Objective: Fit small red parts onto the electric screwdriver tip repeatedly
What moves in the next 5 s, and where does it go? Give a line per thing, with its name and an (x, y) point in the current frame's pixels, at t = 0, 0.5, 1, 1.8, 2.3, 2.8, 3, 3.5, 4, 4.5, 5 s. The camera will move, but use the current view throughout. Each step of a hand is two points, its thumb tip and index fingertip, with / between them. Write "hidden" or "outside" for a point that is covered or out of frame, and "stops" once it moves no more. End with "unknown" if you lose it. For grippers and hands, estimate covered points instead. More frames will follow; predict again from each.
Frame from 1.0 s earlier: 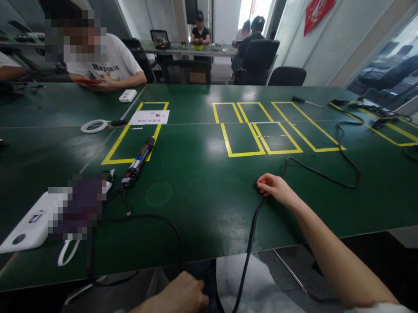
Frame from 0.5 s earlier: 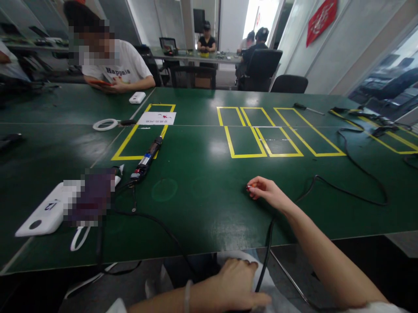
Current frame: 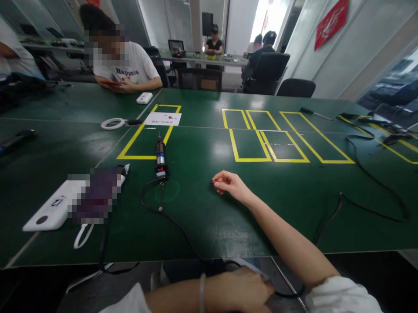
black electric screwdriver with blue label: (160, 159) (161, 153) (198, 159) (218, 163) (214, 162) (214, 162) (214, 162) (214, 162) (207, 160) (164, 153) (153, 151)
small red part: (213, 183) (214, 175) (222, 176) (225, 183) (221, 181) (220, 180) (220, 180) (218, 180) (206, 180) (162, 171) (152, 168)
right hand: (214, 184)/(214, 180) (213, 176)/(214, 174) (221, 179)/(222, 177) (224, 186)/(225, 184) (223, 184)/(220, 181) (222, 182)/(222, 181) (223, 183)/(218, 181) (226, 182)/(220, 180) (227, 180)/(222, 179) (226, 180)/(221, 182) (225, 181)/(221, 182)

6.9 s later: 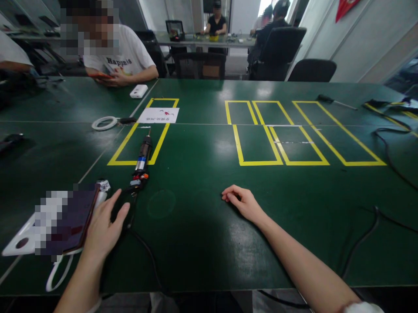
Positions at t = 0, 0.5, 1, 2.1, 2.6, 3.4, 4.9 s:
black electric screwdriver with blue label: (142, 162) (142, 162) (138, 155) (138, 155) (138, 155) hidden (217, 169)
small red part: (144, 177) (144, 177) (138, 173) (223, 197) (221, 193) stops
left hand: (129, 203)/(122, 190) (135, 202)/(121, 188) (145, 174)/(137, 160) (223, 195)/(226, 195) (217, 196)/(221, 193) unknown

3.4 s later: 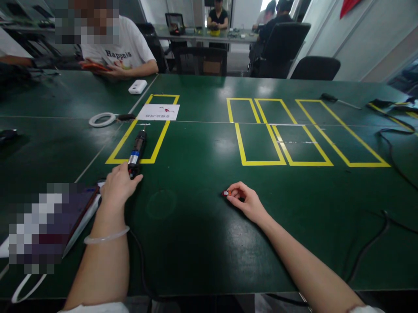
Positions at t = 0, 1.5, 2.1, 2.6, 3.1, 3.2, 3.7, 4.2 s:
black electric screwdriver with blue label: hidden (220, 170) (214, 168) (157, 155) (140, 152) stops
small red part: (226, 193) (225, 191) (213, 191) (154, 174) (138, 173) (138, 172) (159, 163) (221, 200)
right hand: (227, 197)/(228, 193) (230, 197)/(224, 192) (241, 186)/(234, 181) (245, 182)/(239, 182) (243, 183)/(237, 183) (242, 183)/(237, 183) (241, 184)/(236, 184) (223, 207)/(222, 197)

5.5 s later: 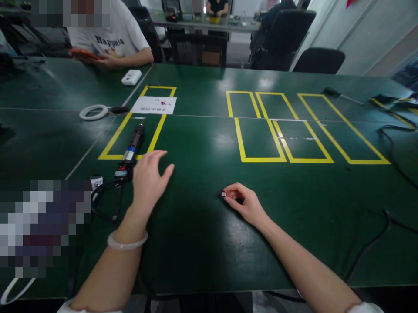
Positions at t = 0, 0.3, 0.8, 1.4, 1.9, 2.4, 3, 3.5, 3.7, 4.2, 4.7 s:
black electric screwdriver with blue label: (131, 150) (132, 150) (165, 155) (218, 169) (217, 169) (217, 166) (153, 152) (138, 149) stops
small red part: (223, 194) (224, 195) (224, 190) (226, 191) (223, 190) (217, 190) (151, 173) (139, 171) (140, 171) (207, 185) (222, 194)
left hand: (173, 168)/(168, 156) (139, 168)/(125, 159) (174, 175)/(162, 163) (225, 202)/(216, 175) (225, 200)/(215, 174) (221, 191)/(213, 168) (156, 172)/(145, 159) (144, 172)/(135, 165) (144, 173)/(136, 168) (205, 183)/(207, 177) (223, 197)/(221, 191)
right hand: (225, 199)/(223, 194) (225, 199)/(223, 194) (225, 194)/(224, 189) (228, 193)/(227, 189) (230, 195)/(224, 190) (233, 191)/(229, 184) (234, 189)/(229, 187) (234, 190)/(228, 190) (233, 190)/(228, 190) (231, 193)/(225, 191) (223, 198)/(223, 194)

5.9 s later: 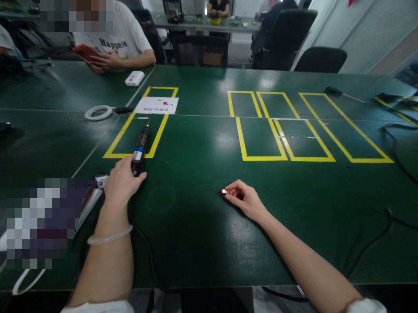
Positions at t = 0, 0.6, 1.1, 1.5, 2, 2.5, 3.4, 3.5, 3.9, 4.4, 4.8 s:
black electric screwdriver with blue label: (140, 150) (176, 155) (222, 166) (221, 167) (224, 167) (226, 167) (221, 164) (215, 164) (169, 153) (141, 148) (142, 149)
small red part: (224, 191) (223, 191) (229, 187) (227, 188) (230, 189) (230, 189) (220, 190) (214, 189) (167, 174) (185, 179) (201, 183)
left hand: (145, 172)/(134, 156) (181, 178)/(173, 160) (223, 195)/(219, 171) (219, 202)/(219, 175) (226, 203)/(223, 177) (227, 203)/(224, 177) (223, 190)/(221, 168) (218, 189)/(214, 168) (173, 174)/(167, 157) (144, 166)/(135, 158) (142, 165)/(134, 167)
right hand: (225, 196)/(225, 192) (225, 194)/(224, 190) (232, 190)/(231, 186) (230, 192)/(231, 190) (232, 192)/(233, 190) (238, 186)/(234, 191) (238, 185)/(238, 186) stops

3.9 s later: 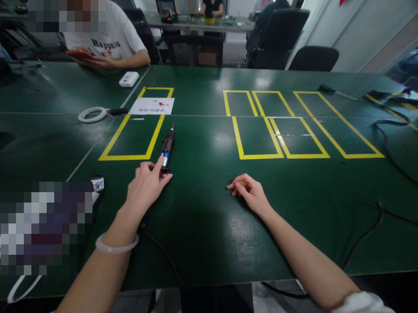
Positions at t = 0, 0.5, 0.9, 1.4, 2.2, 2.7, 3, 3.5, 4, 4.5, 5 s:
black electric screwdriver with blue label: (166, 153) (137, 149) (138, 150) (139, 151) (139, 151) (139, 151) (139, 151) (139, 151) (141, 151) (189, 157) (218, 163)
small red part: (164, 175) (183, 179) (199, 183) (221, 188) (224, 191) (224, 190) (223, 190) (224, 188) (228, 183) stops
left hand: (171, 174)/(164, 158) (141, 167)/(131, 159) (138, 166)/(130, 168) (221, 189)/(222, 184) (225, 194)/(223, 191) (224, 194)/(222, 189) (224, 193)/(222, 189) (158, 165)/(147, 151) (149, 173)/(140, 161) (199, 181)/(189, 162) (229, 195)/(217, 169)
right hand: (235, 184)/(234, 185) (235, 184)/(233, 186) (234, 184)/(233, 185) (230, 188)/(227, 186) (225, 196)/(225, 191) (225, 195)/(225, 190) (225, 195)/(225, 190) (226, 193)/(227, 187) (230, 187)/(232, 181) stops

